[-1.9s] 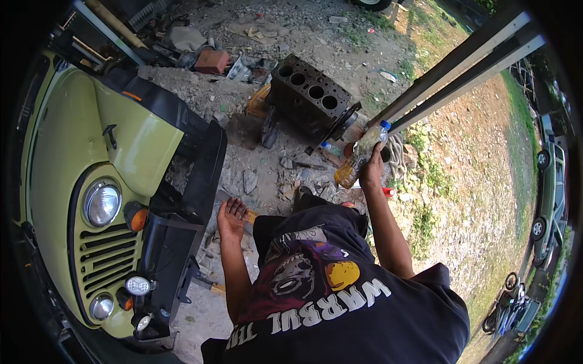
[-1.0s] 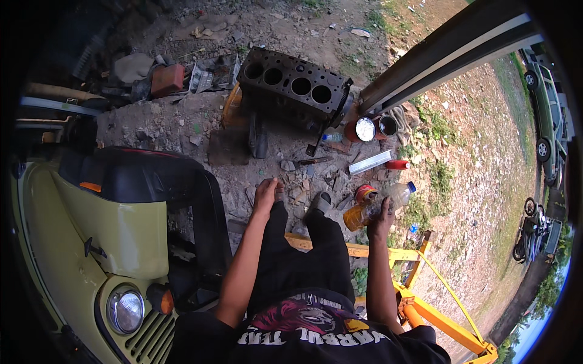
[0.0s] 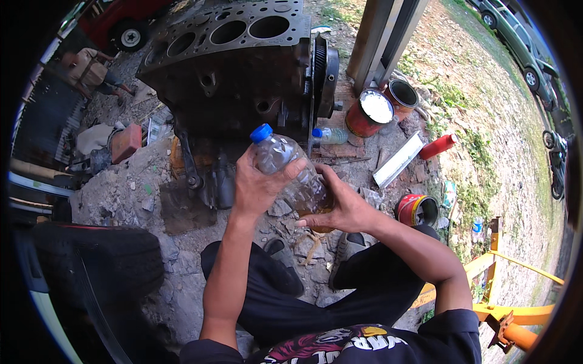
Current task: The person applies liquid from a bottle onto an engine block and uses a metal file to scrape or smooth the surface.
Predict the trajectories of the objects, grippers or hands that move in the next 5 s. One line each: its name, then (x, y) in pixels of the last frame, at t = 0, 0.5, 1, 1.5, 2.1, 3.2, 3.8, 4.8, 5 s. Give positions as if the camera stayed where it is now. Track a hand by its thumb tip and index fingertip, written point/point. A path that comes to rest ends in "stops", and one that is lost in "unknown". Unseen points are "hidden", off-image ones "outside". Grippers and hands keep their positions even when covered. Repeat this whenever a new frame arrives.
clear plastic bottle of yellow liquid with blue cap: (293, 177) (279, 263) (331, 215) (271, 233) (314, 187) (316, 193) (326, 244) (314, 257) (305, 272)
left hand: (303, 163)/(288, 147) (278, 139)/(274, 131) (262, 143)/(242, 137) (237, 188)/(222, 170) (241, 196)/(223, 176) (254, 192)/(235, 170) (269, 186)/(251, 165) (274, 162)/(261, 147) (277, 156)/(282, 143)
right hand: (302, 227)/(310, 167) (285, 216)/(293, 186) (344, 150)/(355, 134) (282, 179)/(311, 156) (311, 138)/(335, 128) (326, 139)/(348, 124) (336, 178)/(347, 163) (330, 179)/(338, 149) (328, 193)/(333, 153)

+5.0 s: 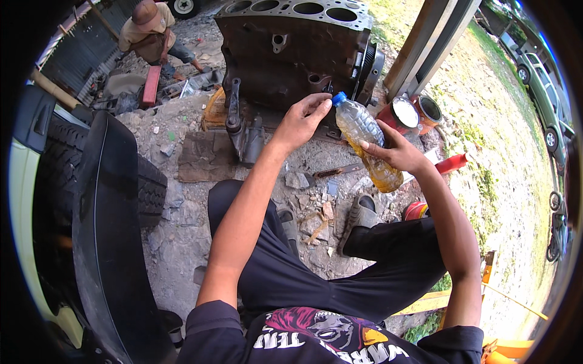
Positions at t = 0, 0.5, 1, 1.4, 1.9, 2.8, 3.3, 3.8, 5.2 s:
clear plastic bottle of yellow liquid with blue cap: (367, 142) (377, 137) (376, 140) (382, 134) (383, 133) (371, 153) (346, 154) stops
thin dark metal file: hidden hidden hidden hidden (377, 157) (377, 157) (377, 157) (372, 159) (372, 94)
left hand: (329, 103)/(332, 99) (304, 86)/(320, 91) (309, 94)/(312, 95) (301, 89)/(304, 95) (333, 124)/(319, 126) (357, 141)/(343, 129) (346, 148)/(335, 135) (346, 152)/(336, 139) (304, 106)/(291, 97)
right hand: (363, 145)/(369, 122) (371, 139)/(381, 118) (370, 141)/(380, 118) (375, 135)/(382, 113) (371, 140)/(377, 120) (365, 157)/(379, 143) (344, 165)/(358, 154) (368, 168)/(370, 161) (361, 88)/(364, 98)

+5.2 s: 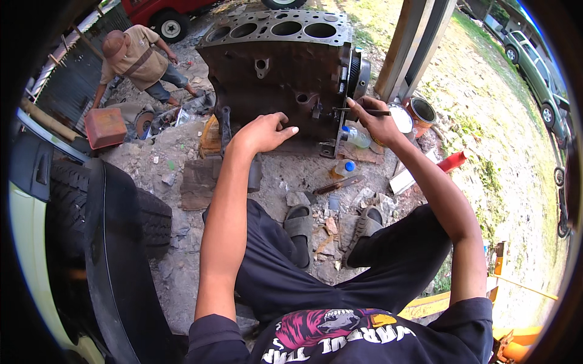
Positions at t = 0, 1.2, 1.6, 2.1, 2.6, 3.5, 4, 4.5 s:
thin dark metal file: (363, 110) (332, 115) (332, 117) (336, 118) (337, 117) (332, 126) hidden hidden
left hand: (296, 131)/(283, 121) (308, 124)/(294, 118) (309, 126)/(295, 119) (310, 125)/(296, 118) (313, 125)/(298, 117) (315, 129)/(300, 120) (306, 127)/(292, 120) (308, 126)/(294, 118)
right hand: (351, 105)/(355, 114) (335, 126)/(336, 120) (333, 130)/(333, 124) (337, 129)/(336, 120) (336, 118)/(342, 116) (336, 131)/(341, 129) (327, 127)/(333, 125) (330, 127)/(336, 124)

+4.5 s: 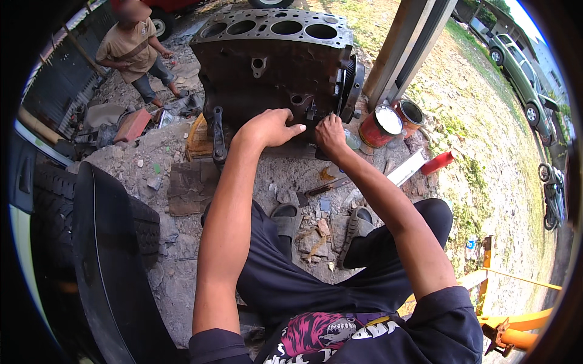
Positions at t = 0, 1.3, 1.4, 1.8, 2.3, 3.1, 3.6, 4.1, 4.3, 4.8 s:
right hand: (320, 129)/(325, 126) (334, 109)/(337, 108) (334, 114)/(338, 112) (335, 114)/(340, 112) (331, 115)/(339, 111) (331, 109)/(338, 104) (334, 107)/(341, 107) (338, 111)/(340, 112) (333, 114)/(340, 113) (330, 107)/(336, 101)

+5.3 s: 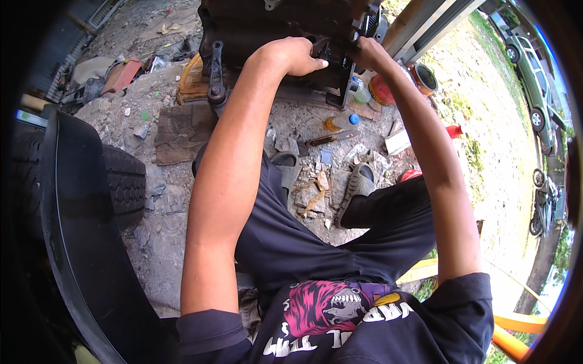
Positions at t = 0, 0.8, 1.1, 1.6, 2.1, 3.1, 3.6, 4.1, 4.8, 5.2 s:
clear plastic bottle of yellow liquid with blue cap: (342, 122) (342, 122) (342, 122) (347, 123) (396, 89) (376, 81) (380, 87) (388, 96) (390, 101) (387, 107)
thin dark metal file: (354, 47) (396, 58) (390, 123) (383, 142) stops
right hand: (347, 52)/(353, 44) (378, 54)/(374, 56) (381, 114)/(377, 115) (339, 129)/(354, 114) (397, 69)/(397, 70) (357, 55)/(367, 70) (363, 58)/(370, 74) (371, 66)/(378, 76) (370, 74)/(387, 77) (367, 79)/(386, 84)

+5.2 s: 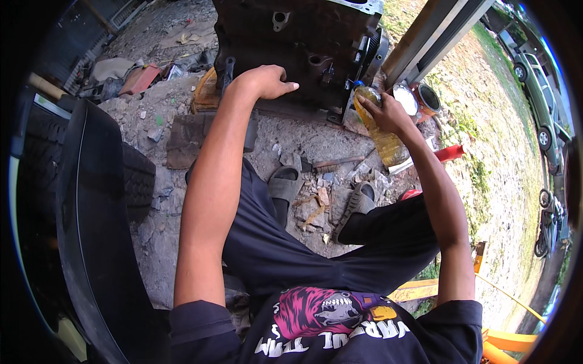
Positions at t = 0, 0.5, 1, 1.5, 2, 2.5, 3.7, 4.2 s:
clear plastic bottle of yellow liquid with blue cap: (377, 123) (369, 126) (369, 125) (377, 124) (372, 128) (359, 116) (367, 103) (371, 78)
right hand: (360, 97)/(381, 102) (350, 104)/(369, 107) (353, 102)/(366, 103) (359, 95)/(371, 102) (353, 103)/(362, 103) (344, 90)/(357, 92) (361, 76)/(354, 93) (361, 57)/(363, 66)

